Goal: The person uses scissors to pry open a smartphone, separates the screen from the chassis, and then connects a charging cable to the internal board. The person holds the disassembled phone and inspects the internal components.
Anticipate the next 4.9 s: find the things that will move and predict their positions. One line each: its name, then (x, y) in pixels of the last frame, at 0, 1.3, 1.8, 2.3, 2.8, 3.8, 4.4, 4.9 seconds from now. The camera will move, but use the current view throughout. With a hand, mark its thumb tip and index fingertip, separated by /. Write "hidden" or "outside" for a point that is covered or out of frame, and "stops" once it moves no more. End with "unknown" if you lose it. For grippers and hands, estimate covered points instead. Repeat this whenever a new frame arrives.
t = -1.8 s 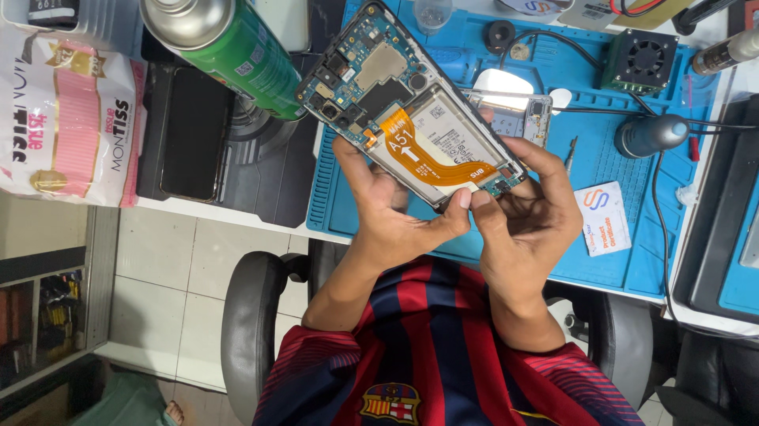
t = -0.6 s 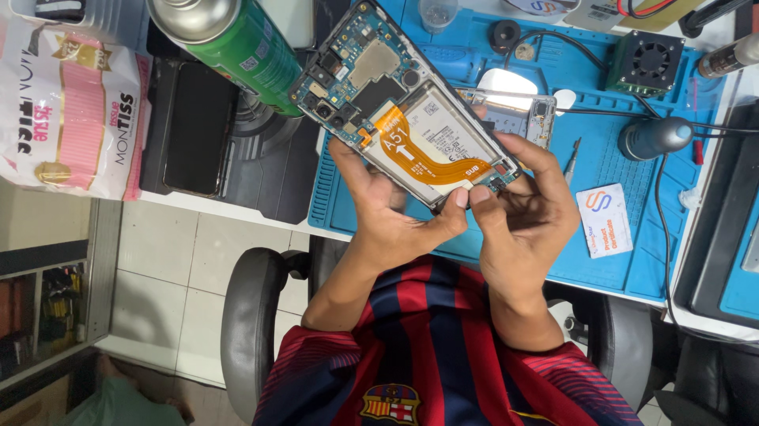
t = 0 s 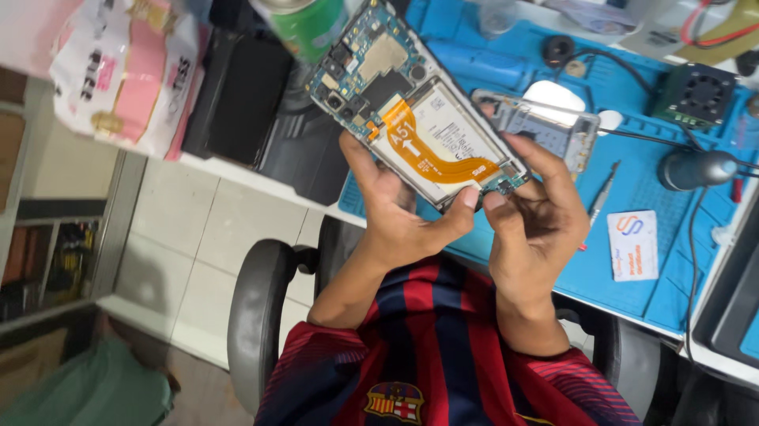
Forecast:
opened smartphone with orange A51 flex cable: (415, 104) (349, 106) (352, 101) (358, 97) (374, 116) (426, 105) (417, 103) (418, 99)
left hand: (475, 192)/(379, 112) (423, 184)/(336, 104) (423, 182)/(324, 111) (427, 181)/(343, 107) (452, 197)/(340, 138) (488, 201)/(445, 140) (481, 198)/(388, 119) (481, 190)/(389, 119)
right hand: (494, 195)/(516, 146) (441, 187)/(457, 136) (442, 183)/(459, 133) (466, 186)/(475, 127) (498, 179)/(492, 134) (534, 186)/(537, 144) (523, 181)/(532, 138) (521, 180)/(530, 139)

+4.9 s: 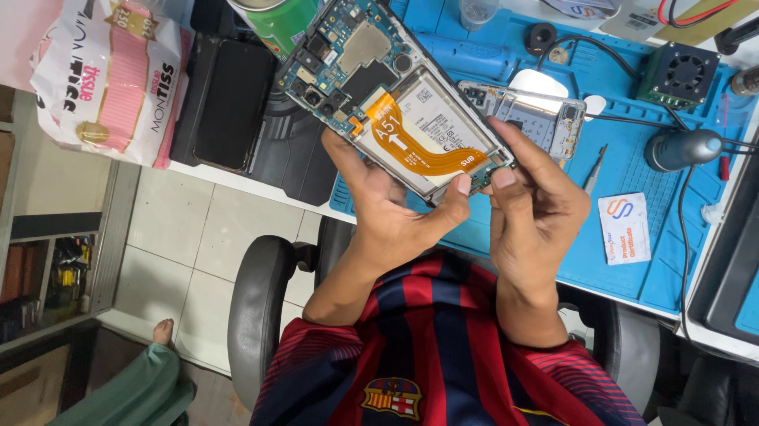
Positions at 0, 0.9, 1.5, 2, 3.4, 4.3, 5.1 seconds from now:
opened smartphone with orange A51 flex cable: (394, 99) (382, 101) (421, 113) (501, 128) (636, 143) (602, 158) (595, 163)
left hand: (461, 185)/(365, 120) (394, 155)/(349, 101) (392, 114)/(393, 120) (491, 152)/(481, 120) (602, 179)/(616, 136) (581, 170)/(586, 145) (568, 147)/(568, 155)
right hand: (499, 173)/(506, 133) (451, 168)/(469, 139) (443, 180)/(464, 142) (527, 151)/(560, 127) (606, 174)/(644, 158) (611, 189)/(670, 139) (605, 189)/(665, 145)

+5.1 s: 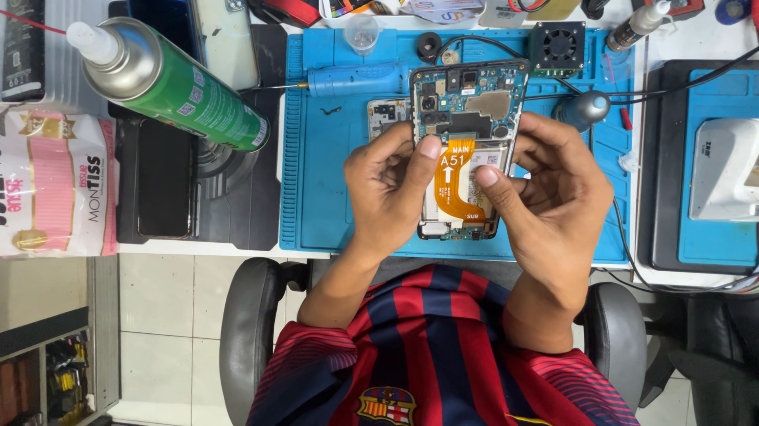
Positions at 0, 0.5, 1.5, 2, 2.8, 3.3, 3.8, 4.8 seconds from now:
opened smartphone with orange A51 flex cable: (464, 149) (465, 147) (458, 153) (452, 157) (409, 111) (424, 111) (408, 106) (402, 100)
left hand: (435, 142)/(442, 148) (434, 145)/(443, 141) (427, 151)/(433, 145) (422, 153)/(428, 153) (381, 107)/(400, 109) (417, 114)/(415, 109) (390, 103)/(386, 96) (467, 186)/(364, 77)
right hand: (480, 171)/(515, 117) (482, 170)/(515, 116) (474, 177)/(509, 126) (465, 178)/(498, 131) (456, 186)/(467, 135) (454, 187)/(467, 143) (455, 198)/(480, 124) (474, 205)/(525, 132)

